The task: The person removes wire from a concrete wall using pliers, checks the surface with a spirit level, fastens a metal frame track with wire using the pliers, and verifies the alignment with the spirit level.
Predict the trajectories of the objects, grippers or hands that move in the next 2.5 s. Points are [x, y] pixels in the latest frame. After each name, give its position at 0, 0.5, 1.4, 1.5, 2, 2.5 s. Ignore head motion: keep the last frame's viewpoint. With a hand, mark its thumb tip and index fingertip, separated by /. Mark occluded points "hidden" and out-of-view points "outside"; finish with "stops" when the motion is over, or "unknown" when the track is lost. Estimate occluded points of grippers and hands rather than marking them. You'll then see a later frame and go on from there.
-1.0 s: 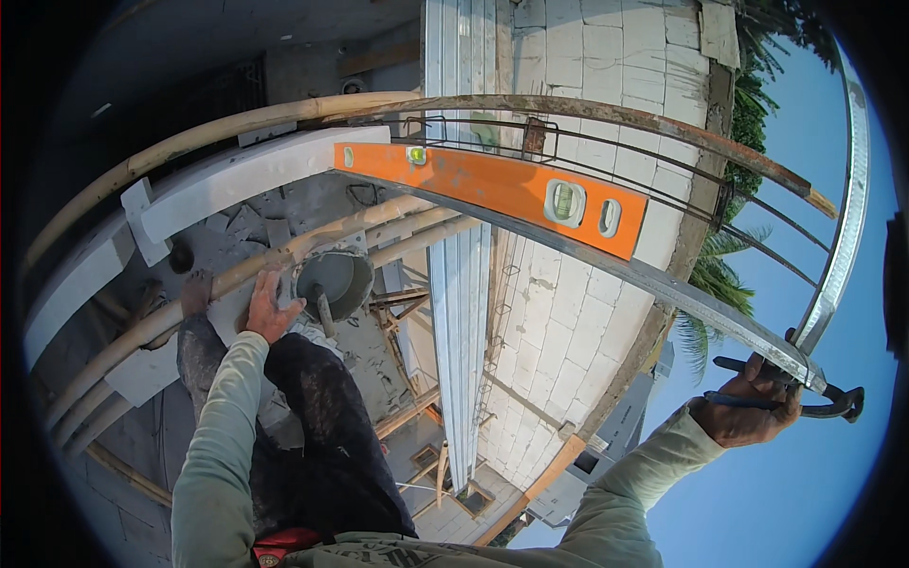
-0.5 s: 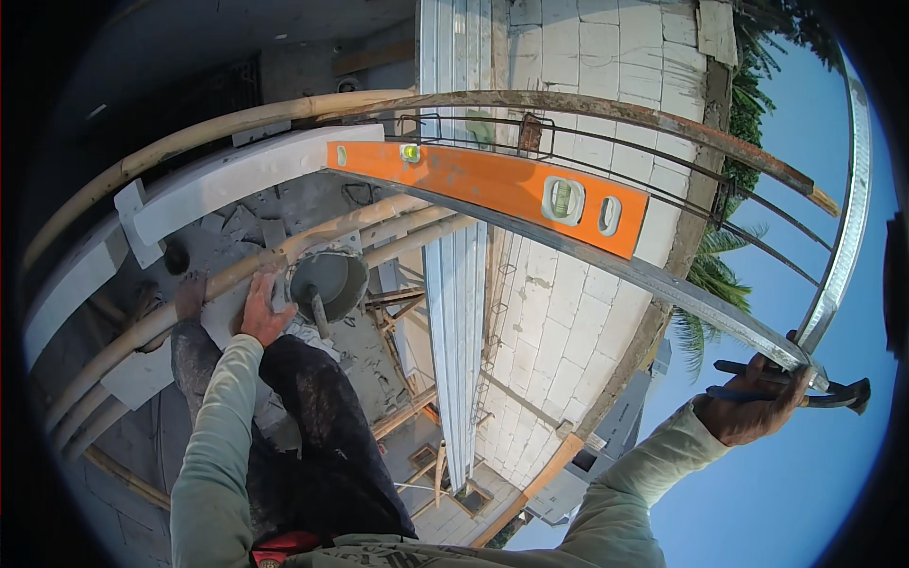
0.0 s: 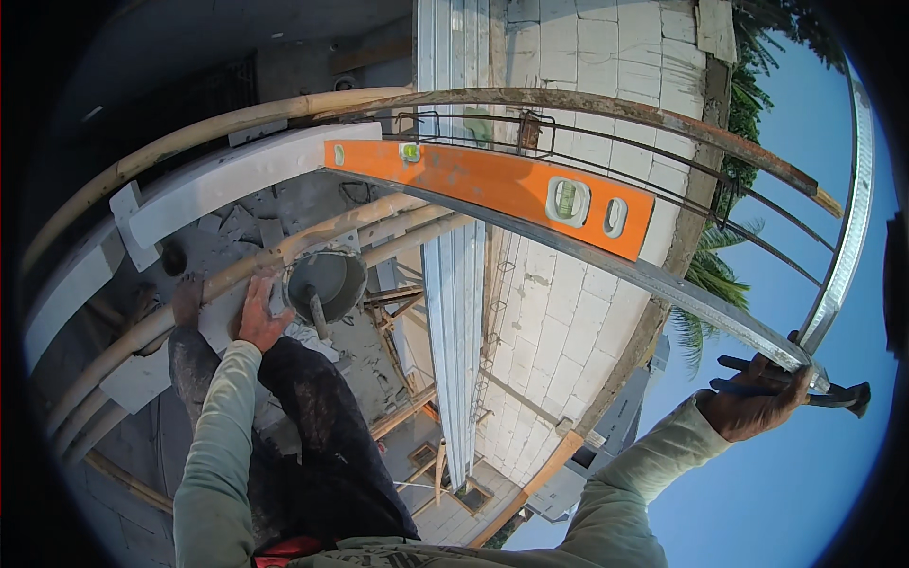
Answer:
orange spirit level: [483, 179] [483, 179] [483, 179] [483, 179] [483, 179] [510, 144]
dark pliers with blue handles: [814, 393] [813, 395] [780, 379] [777, 385] [779, 376] [792, 363]
left hand: [286, 308]/[277, 273] [287, 308]/[275, 273] [284, 290]/[271, 252] [286, 285]/[273, 246] [309, 241]/[309, 185] [431, 191]/[469, 103]
right hand: [808, 372]/[805, 351] [805, 374]/[804, 349] [806, 369]/[795, 337] [798, 369]/[784, 340] [813, 371]/[810, 351] [827, 356]/[826, 342]

